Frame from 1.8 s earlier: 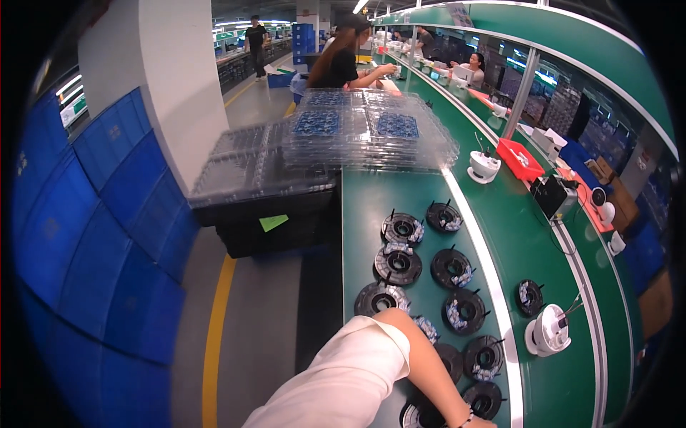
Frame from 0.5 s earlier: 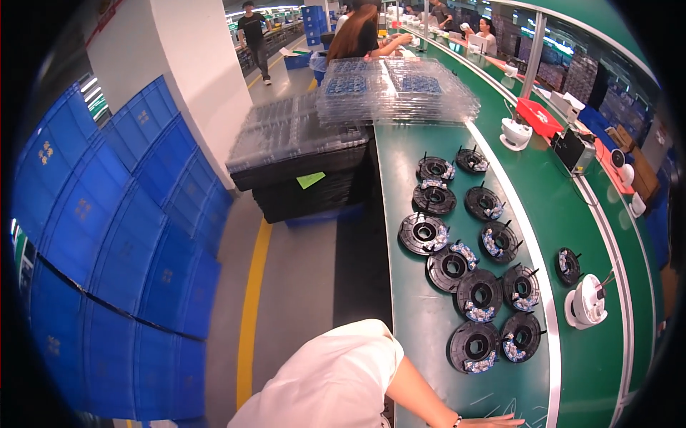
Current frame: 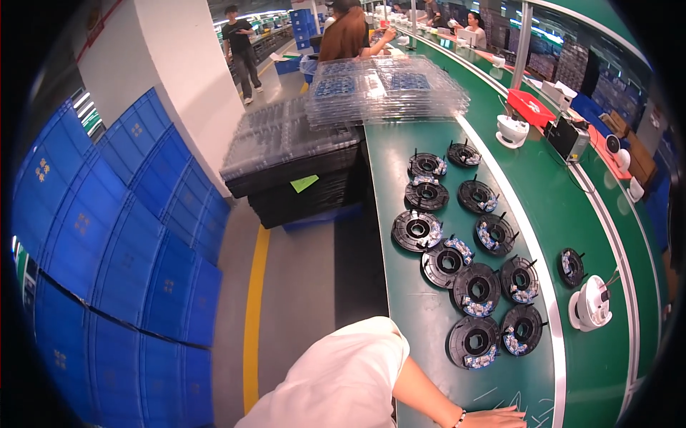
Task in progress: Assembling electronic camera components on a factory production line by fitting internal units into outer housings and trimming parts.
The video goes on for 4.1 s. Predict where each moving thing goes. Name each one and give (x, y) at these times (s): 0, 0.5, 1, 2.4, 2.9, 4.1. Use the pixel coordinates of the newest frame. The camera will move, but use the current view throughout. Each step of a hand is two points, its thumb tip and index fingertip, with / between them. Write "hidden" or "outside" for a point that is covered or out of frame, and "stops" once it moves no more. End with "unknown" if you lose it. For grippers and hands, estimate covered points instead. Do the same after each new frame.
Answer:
black disc with circuit board: (570, 266) (570, 266) (570, 266) (570, 266) (582, 340) (528, 369)
left hand: outside outside/(529, 418) outside (502, 419)/(493, 426) (568, 343)/(577, 337) (514, 375)/(514, 355)
right hand: outside outside outside/(507, 427) outside/(501, 426) outside/(517, 427) outside/(519, 425)

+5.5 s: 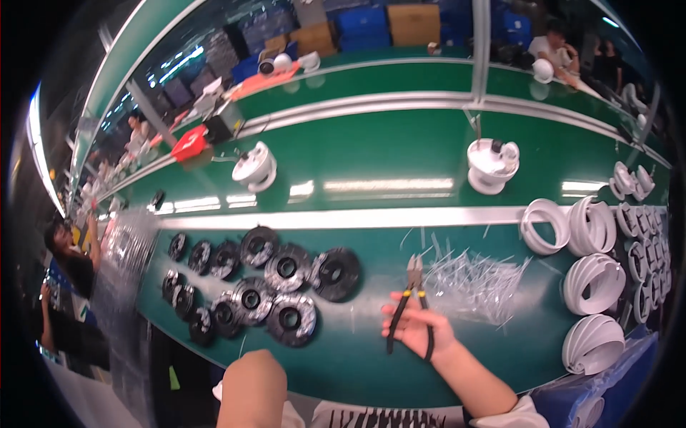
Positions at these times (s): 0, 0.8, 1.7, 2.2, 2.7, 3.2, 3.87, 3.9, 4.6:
black and yellow cutting pliers: (413, 297) (438, 285) (441, 284) (450, 290) (439, 295) (441, 293) (442, 291) (442, 290) (455, 329)
white camera body with lens and wires: (254, 169) (254, 169) (284, 162) (378, 209) (417, 255) (426, 262) (423, 260) (422, 261) (425, 180)
left hand: outside/(477, 388) outside/(513, 421) (285, 168)/(288, 163) (353, 228)/(352, 187) (363, 263)/(391, 214) (366, 266)/(397, 213) (384, 258)/(387, 210) (387, 258)/(387, 211) (398, 188)/(405, 185)
right hand: (411, 308)/(392, 292) (437, 295)/(417, 285) (443, 299)/(423, 279) (460, 305)/(424, 291) (439, 306)/(421, 301) (436, 302)/(426, 309) (435, 292)/(433, 308) (436, 292)/(434, 307) (468, 342)/(427, 335)

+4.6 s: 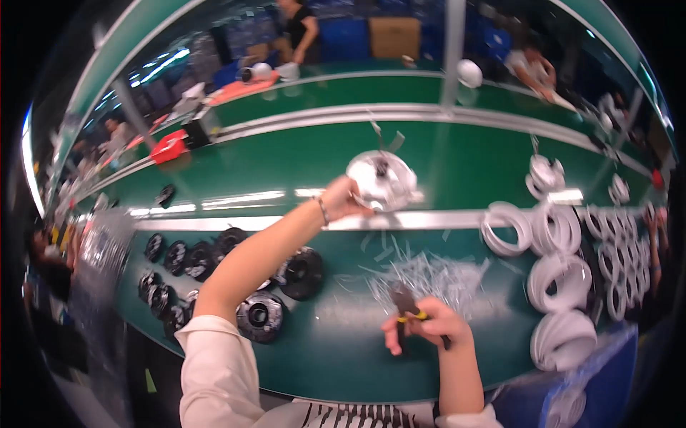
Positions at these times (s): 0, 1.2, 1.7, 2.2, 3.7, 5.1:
black and yellow cutting pliers: (413, 319) (386, 355) stops
black disc with circuit board: (300, 274) (300, 274) (311, 277) (339, 265) (367, 301) (355, 274)
white camera body with lens and wires: (382, 181) (405, 187) stops
white plastic housing ring: (506, 229) (510, 225) (460, 259) (388, 350) (363, 302) (353, 277)
left hand: (358, 190)/(366, 187) (286, 260)/(290, 238) (310, 262)/(315, 242) (314, 268)/(318, 247) (341, 269)/(371, 272) (316, 238)/(364, 249)
right hand: (425, 329)/(385, 325) (517, 245)/(522, 231) (460, 298)/(458, 296) (376, 383)/(373, 332) (345, 334)/(396, 264) (379, 297)/(373, 272)

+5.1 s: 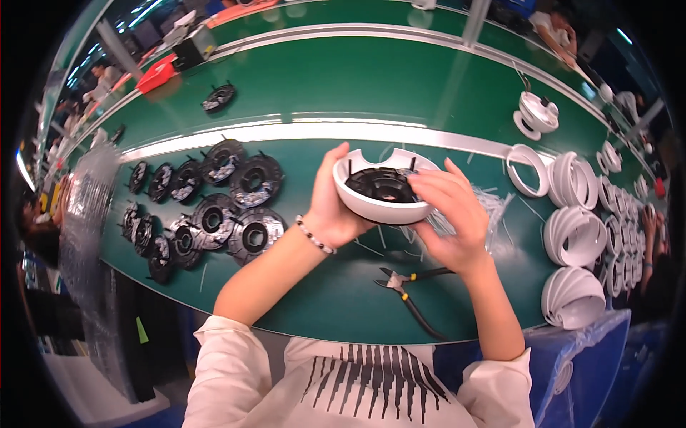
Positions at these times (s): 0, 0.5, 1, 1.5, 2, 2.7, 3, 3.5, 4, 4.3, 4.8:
black disc with circuit board: (386, 188) (417, 190) (415, 224) (419, 241) (416, 228) (427, 233) (423, 212) (495, 131) (479, 87) (505, 118) (505, 118)
white plastic housing ring: (387, 190) (411, 196) (417, 198) (419, 216) (418, 194) (431, 198) (428, 217) (503, 131) (480, 89) (504, 120) (504, 120)
black disc with circuit board: (219, 98) (219, 98) (219, 98) (219, 98) (219, 98) (219, 98) (219, 98) (219, 98) (219, 98) (219, 98) (349, 90)
white plastic housing ring: (527, 170) (527, 170) (527, 170) (527, 170) (527, 170) (527, 170) (527, 170) (527, 170) (527, 170) (529, 171) (450, 180)
left hand: (343, 142)/(398, 160) (368, 158)/(406, 175) (410, 233)/(389, 178) (422, 250)/(407, 197) (413, 214)/(399, 177) (394, 238)/(399, 175) (387, 200)/(387, 192) (408, 127)/(417, 125) (403, 96)/(416, 89) (355, 68)/(369, 52) (325, 87)/(318, 82)
right hand: (414, 218)/(418, 184) (425, 222)/(438, 194) (444, 235)/(454, 191) (440, 248)/(457, 207) (439, 236)/(458, 193) (446, 232)/(456, 193) (461, 211)/(477, 195) (505, 194)/(523, 163) (512, 200)/(525, 182) (523, 198)/(532, 181) (422, 242)/(417, 232)

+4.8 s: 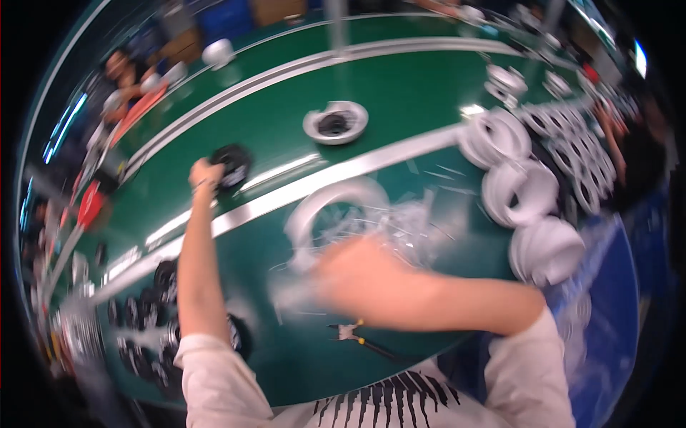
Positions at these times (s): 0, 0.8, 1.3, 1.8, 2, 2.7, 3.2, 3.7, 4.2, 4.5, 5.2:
black disc with circuit board: (229, 168) (186, 209) (159, 240) (138, 234) (173, 216) (220, 221) (273, 238) (290, 277) stops
white plastic housing ring: (338, 221) (197, 265) (131, 286) (234, 300) (299, 325) (313, 323) (330, 228) (303, 269) (299, 282) (297, 278) (298, 275)
left hand: (219, 167)/(212, 164) (181, 240)/(176, 234) (151, 231)/(149, 229) (150, 232)/(147, 230) (179, 220)/(167, 213) (235, 227)/(219, 198) (291, 262)/(262, 217) (255, 242)/(297, 238) (253, 249)/(296, 232) (252, 253)/(300, 226) (246, 257)/(300, 236)
right hand: (342, 289)/(334, 283) (250, 407)/(239, 400) (232, 399)/(224, 393) (234, 374)/(230, 369) (308, 363)/(304, 362) (331, 358)/(292, 288) (318, 261)/(346, 190) (307, 324)/(317, 220) (307, 334)/(313, 225) (298, 331)/(310, 224) (304, 325)/(310, 219)

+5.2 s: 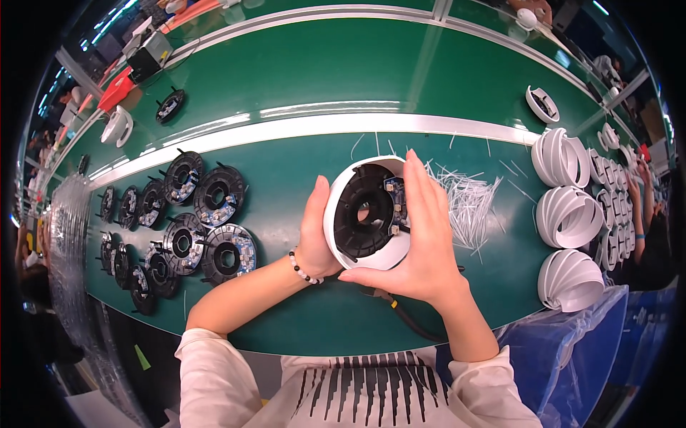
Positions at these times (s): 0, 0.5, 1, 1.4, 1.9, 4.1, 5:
black disc with circuit board: (368, 212) (363, 205) (361, 188) (371, 195) (396, 197) (428, 72) (428, 72)
white plastic housing ring: (371, 214) (364, 207) (358, 190) (372, 198) (395, 199) (427, 74) (427, 74)
black disc with circuit board: (170, 105) (170, 105) (170, 105) (170, 105) (170, 105) (273, 76) (332, 159)
left hand: (315, 172)/(381, 173) (329, 192)/(374, 175) (307, 145)/(359, 157) (319, 148)/(367, 166) (339, 163)/(367, 174) (266, 69)/(252, 61) (320, 176)/(307, 141)
right hand: (352, 273)/(417, 158) (334, 259)/(409, 160) (354, 239)/(372, 181) (389, 229)/(384, 206) (411, 225)/(417, 198) (542, 287)/(553, 269) (383, 342)/(377, 276)

